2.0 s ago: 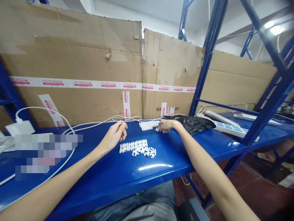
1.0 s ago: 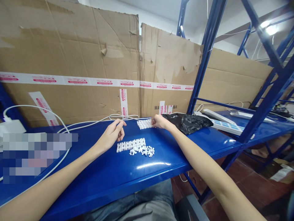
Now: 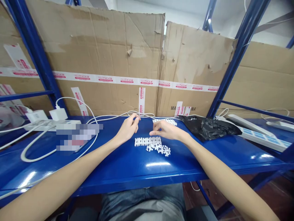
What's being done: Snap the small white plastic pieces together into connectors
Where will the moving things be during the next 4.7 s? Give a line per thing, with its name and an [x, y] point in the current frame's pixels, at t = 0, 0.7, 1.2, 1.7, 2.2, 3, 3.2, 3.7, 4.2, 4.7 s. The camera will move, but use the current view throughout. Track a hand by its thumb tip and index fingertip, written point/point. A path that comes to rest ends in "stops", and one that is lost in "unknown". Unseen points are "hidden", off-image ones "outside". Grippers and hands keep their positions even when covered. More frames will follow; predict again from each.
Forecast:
white plastic connector body: [136, 139] [146, 132] [147, 127] [137, 122] [140, 122] [146, 125] [147, 125] [147, 126] [147, 126] [139, 123]
tiny white plastic insert: hidden hidden hidden [147, 148] [146, 137] [149, 125] [148, 125] [148, 126] hidden hidden
left hand: [139, 118]/[140, 121] [136, 115]/[138, 119] [146, 124]/[146, 123] [143, 121]/[142, 122] [144, 122]/[143, 122] [149, 128]/[147, 125] [150, 129]/[147, 125] [150, 130]/[148, 127] [150, 129]/[147, 122] [142, 125]/[143, 124]
right hand: [149, 135]/[155, 139] [145, 131]/[146, 135] [149, 129]/[147, 128] [147, 151]/[147, 148] [147, 137]/[148, 138] [148, 126]/[150, 125] [148, 126]/[149, 126] [147, 127]/[150, 127] [145, 128]/[147, 128] [147, 152]/[145, 149]

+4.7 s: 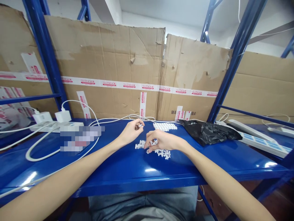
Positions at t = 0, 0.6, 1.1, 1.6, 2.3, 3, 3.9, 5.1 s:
white plastic connector body: [140, 125] [145, 126] [146, 126] [146, 127] [146, 127] [147, 127] [148, 127] [173, 126]
tiny white plastic insert: [147, 150] [148, 128] [148, 125] [148, 127] [148, 127] hidden hidden hidden
left hand: [143, 127]/[144, 127] [148, 127]/[148, 127] [149, 129]/[148, 126] [150, 130]/[148, 127] [149, 130]/[148, 128] [150, 130]/[149, 129] [151, 127]/[147, 132] [142, 121]/[143, 120]
right hand: [147, 154]/[145, 151] [148, 128]/[147, 130] [148, 127]/[147, 125] [148, 127]/[148, 127] [149, 127]/[148, 128] [148, 127]/[149, 127] [147, 127]/[149, 128] [174, 134]/[172, 131]

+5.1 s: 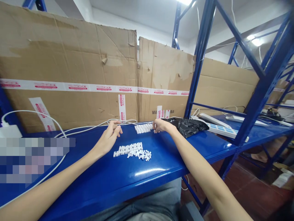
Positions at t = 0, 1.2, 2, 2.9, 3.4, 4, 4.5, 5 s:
white plastic connector body: [120, 148] [120, 148] [121, 148] [124, 132] stops
tiny white plastic insert: hidden hidden hidden hidden [127, 159] [122, 139] [127, 131] [127, 132]
left hand: [120, 126]/[121, 125] [121, 126]/[122, 125] [119, 126]/[121, 125] [127, 132]/[128, 132] [127, 134]/[126, 131] [127, 134]/[126, 131] [128, 134]/[127, 133] [129, 135]/[128, 132]
right hand: [156, 134]/[154, 131] [155, 131]/[153, 130] [122, 141]/[119, 149] [125, 137]/[124, 134] [126, 160]/[126, 163] [122, 140]/[123, 141] [125, 133]/[128, 131] [126, 132]/[128, 131]

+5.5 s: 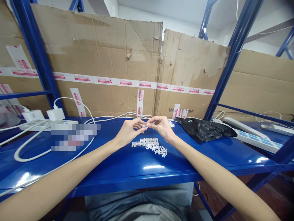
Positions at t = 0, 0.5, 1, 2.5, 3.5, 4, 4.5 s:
left hand: [148, 129]/[146, 127] [148, 127]/[145, 128] [146, 128]/[143, 132] [145, 128]/[140, 131] [149, 128]/[149, 133] [148, 126]/[147, 128] [147, 123]/[142, 131]

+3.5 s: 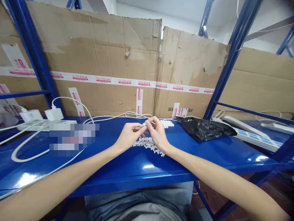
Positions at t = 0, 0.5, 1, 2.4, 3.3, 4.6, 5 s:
white plastic connector body: [144, 125] [144, 122] [147, 121] [173, 124] stops
white plastic connector body: [141, 139] [141, 139] [141, 139] [141, 139] [141, 139] [142, 124] [140, 123]
left hand: [148, 128]/[148, 132] [147, 126]/[146, 128] [146, 122]/[141, 131] [141, 120]/[143, 119] [141, 120]/[143, 119] [147, 125]/[146, 128] [145, 123]/[146, 122]
right hand: [145, 121]/[148, 125] [143, 123]/[144, 122] [144, 122]/[146, 121] [173, 129]/[171, 128] [167, 121]/[164, 122] [144, 128]/[145, 124] [147, 141]/[148, 141]

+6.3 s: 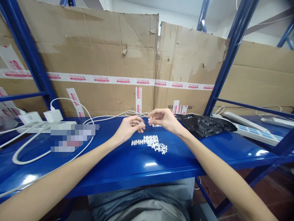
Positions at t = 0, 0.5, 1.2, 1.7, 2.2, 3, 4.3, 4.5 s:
white plastic connector body: [140, 123] [143, 125] [145, 127] [143, 122] [139, 119] [142, 123] [145, 122] [145, 122]
tiny white plastic insert: [148, 117] [146, 125] [146, 127] hidden hidden hidden hidden hidden
tiny white plastic insert: hidden hidden hidden hidden [149, 146] [146, 120] stops
left hand: [147, 125]/[144, 123] [149, 128]/[145, 127] [149, 130]/[146, 130] [145, 123]/[144, 123] [143, 121]/[142, 120] [147, 127]/[148, 123] stops
right hand: [147, 124]/[147, 120] [144, 128]/[146, 124] [143, 130]/[146, 130] [143, 127]/[139, 119] [150, 147]/[150, 147] [145, 125]/[147, 121] [143, 123]/[144, 123] [143, 122]/[144, 122]

